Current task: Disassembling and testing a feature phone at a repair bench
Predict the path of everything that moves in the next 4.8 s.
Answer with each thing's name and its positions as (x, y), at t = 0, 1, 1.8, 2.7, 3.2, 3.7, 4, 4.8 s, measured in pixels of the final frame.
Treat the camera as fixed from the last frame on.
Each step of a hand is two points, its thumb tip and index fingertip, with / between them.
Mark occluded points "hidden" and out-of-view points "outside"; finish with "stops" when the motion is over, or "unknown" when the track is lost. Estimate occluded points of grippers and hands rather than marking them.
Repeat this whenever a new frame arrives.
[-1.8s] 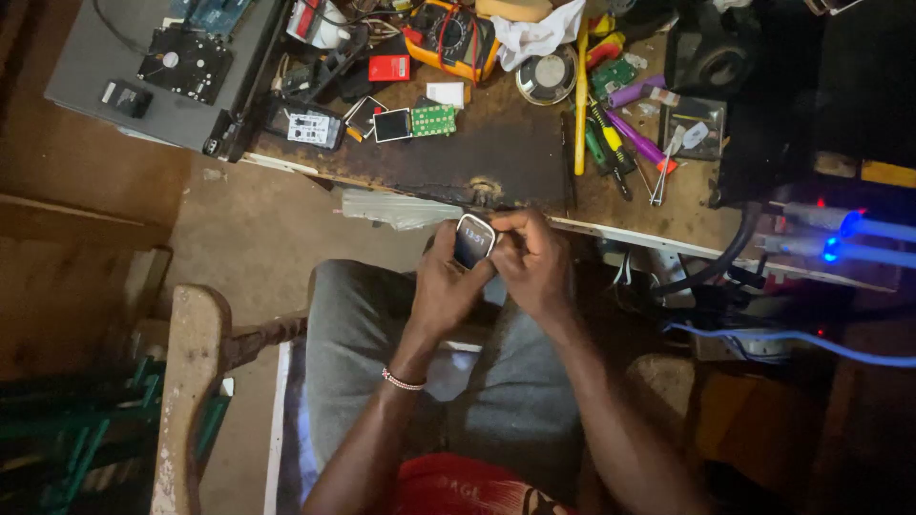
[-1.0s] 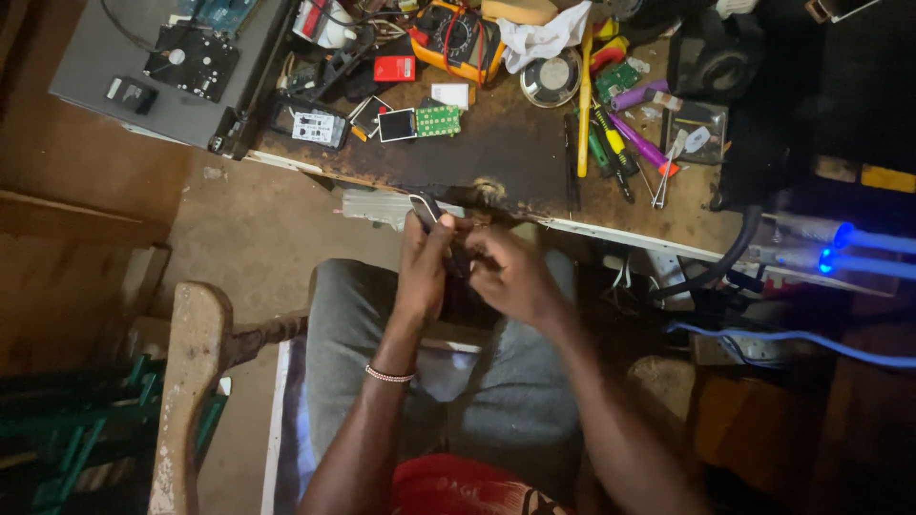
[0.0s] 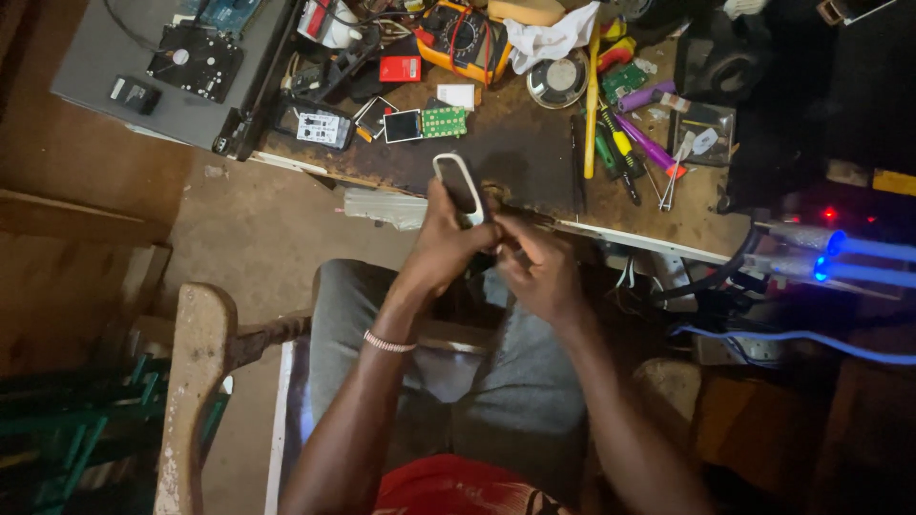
white feature phone: (461, 193) (480, 194) (485, 233) (451, 231) (447, 240) (428, 231) (411, 240) (422, 221)
left hand: (492, 228)/(462, 193) (508, 227)/(497, 191) (480, 266)/(480, 220) (462, 270)/(465, 192) (453, 262)/(488, 219) (439, 231)/(471, 217) (423, 236)/(455, 233) (391, 181)/(464, 207)
right hand: (506, 246)/(495, 215) (515, 250)/(504, 214) (515, 234)/(505, 207) (545, 211)/(559, 187) (545, 205)/(534, 196) (522, 200)/(527, 206) (529, 204)/(519, 205) (536, 210)/(530, 210)

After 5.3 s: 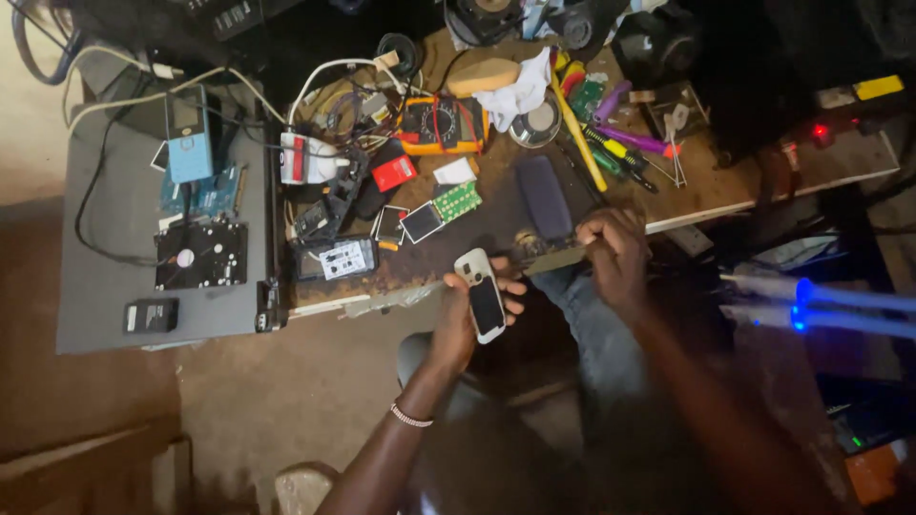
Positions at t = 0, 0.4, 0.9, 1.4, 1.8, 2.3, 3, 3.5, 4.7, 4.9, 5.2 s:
white cloth: (515, 94) (515, 94) (506, 48) (512, 69) stops
round tan disc: (482, 76) (482, 76) (469, 45) (466, 31) stops
right hand: (587, 237)/(583, 244) (568, 213)/(577, 228) (515, 93)/(494, 53) (529, 138)/(545, 94) (545, 129)/(545, 94) (539, 134)/(549, 104) (560, 112)/(556, 108) (543, 116)/(530, 100) (558, 199)/(543, 187) (618, 176)/(617, 164) (640, 178)/(649, 164)

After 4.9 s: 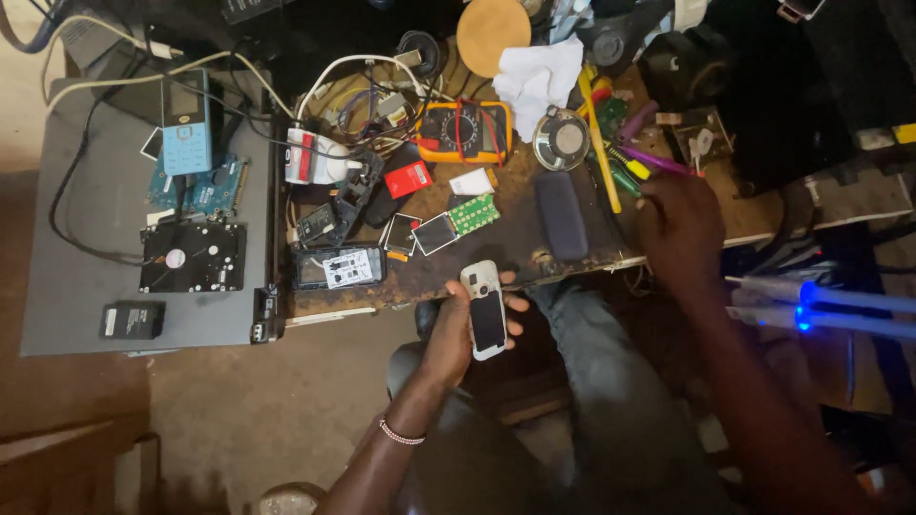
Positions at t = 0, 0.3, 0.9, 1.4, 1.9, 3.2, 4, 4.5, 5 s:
white feature phone: (485, 309) (485, 313) (485, 309) (485, 310) (491, 317) (494, 320) stops
green-handled screwdriver: (625, 179) (646, 185) (646, 236) (640, 250) (566, 303) (555, 304) (552, 313) stops
left hand: (449, 279)/(513, 279) (447, 284)/(516, 283) (450, 277)/(514, 277) (456, 277)/(514, 277) (458, 280)/(519, 280) (471, 282)/(525, 285) stops
right hand: (642, 201)/(642, 189) (664, 205)/(676, 191) (660, 242)/(670, 237) (660, 257)/(667, 251) (587, 310)/(587, 297) (578, 319)/(585, 308) (575, 332)/(575, 326) stops

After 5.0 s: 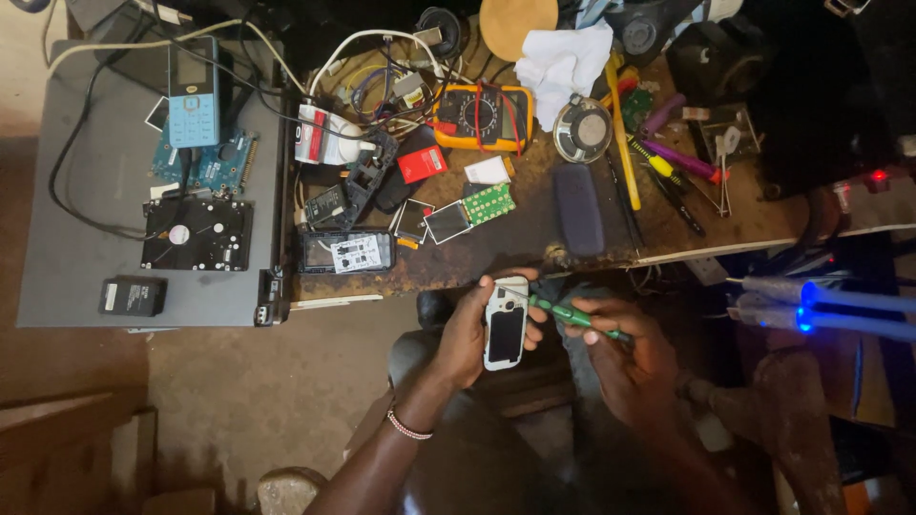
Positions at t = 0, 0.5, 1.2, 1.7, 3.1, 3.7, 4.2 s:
white feature phone: (505, 323) (505, 322) (505, 320) (504, 318) (501, 305) stops
green-handled screwdriver: (570, 315) (571, 313) (567, 315) (568, 314) (558, 313) (547, 313) (545, 313)
left hand: (487, 278)/(536, 275) (484, 278)/(535, 271) (483, 276)/(529, 268) (485, 276)/(529, 266) (512, 288)/(523, 267) (507, 289)/(521, 267) (503, 289)/(513, 262)
right hand: (592, 335)/(593, 325) (594, 335)/(597, 326) (587, 337)/(587, 332) (593, 340)/(587, 334) (552, 327)/(554, 298) (538, 320)/(546, 306) (527, 317)/(544, 301)

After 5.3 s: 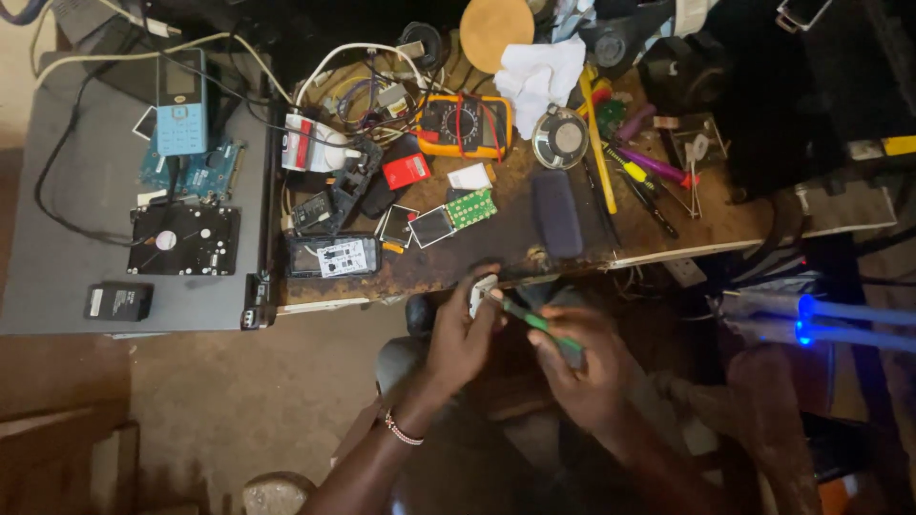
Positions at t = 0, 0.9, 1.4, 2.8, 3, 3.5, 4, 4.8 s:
white feature phone: (482, 300) (480, 304) (479, 327) (478, 303) stops
green-handled screwdriver: (541, 325) (596, 318) (616, 256) (570, 362) (571, 359) (568, 362) (567, 363) (563, 370)
left hand: (492, 294)/(499, 268) (495, 300)/(498, 273) (474, 292)/(505, 295) (485, 302)/(484, 270) stops
right hand: (536, 338)/(546, 330) (602, 333)/(610, 316) (628, 268)/(626, 252) (588, 381)/(595, 367) (590, 378)/(594, 365) (585, 382)/(595, 370) (583, 378)/(589, 372) (578, 385)/(577, 369)

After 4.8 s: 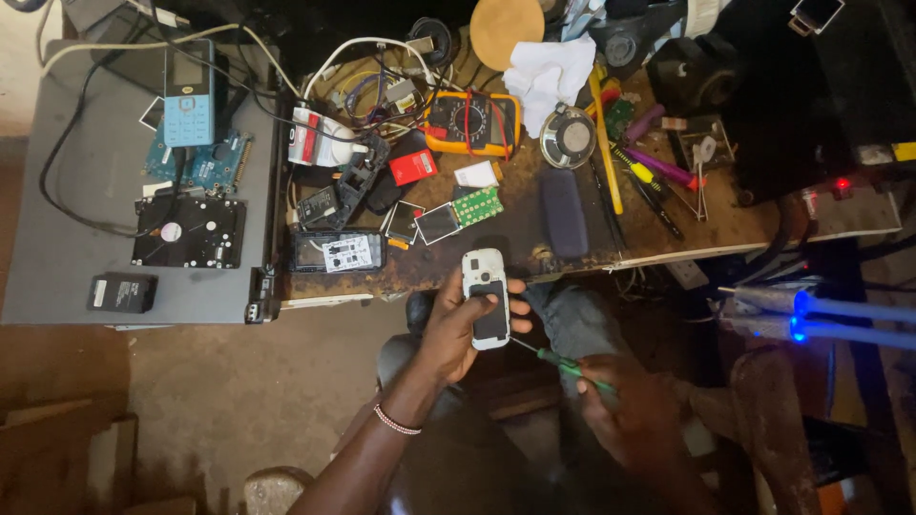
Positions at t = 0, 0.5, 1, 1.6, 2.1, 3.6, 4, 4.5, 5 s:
white feature phone: (487, 299) (466, 279) stops
green-handled screwdriver: (568, 368) (545, 331) (533, 317) (533, 316) (534, 316) (527, 321) (529, 323) (567, 324) (603, 209)
left hand: (496, 298)/(493, 268) (467, 274)/(473, 245) (463, 271)/(473, 260) (466, 273)/(470, 247) (467, 273)/(471, 244) (467, 271)/(477, 254) (468, 272)/(476, 254) (466, 270)/(476, 250) (457, 268)/(482, 256)
right hand: (583, 383)/(582, 367) (559, 354)/(559, 336) (539, 332)/(539, 314) (533, 325)/(538, 314) (537, 324)/(545, 325) (522, 328)/(530, 323) (517, 325)/(529, 319) (549, 322)/(556, 315) (605, 231)/(596, 214)

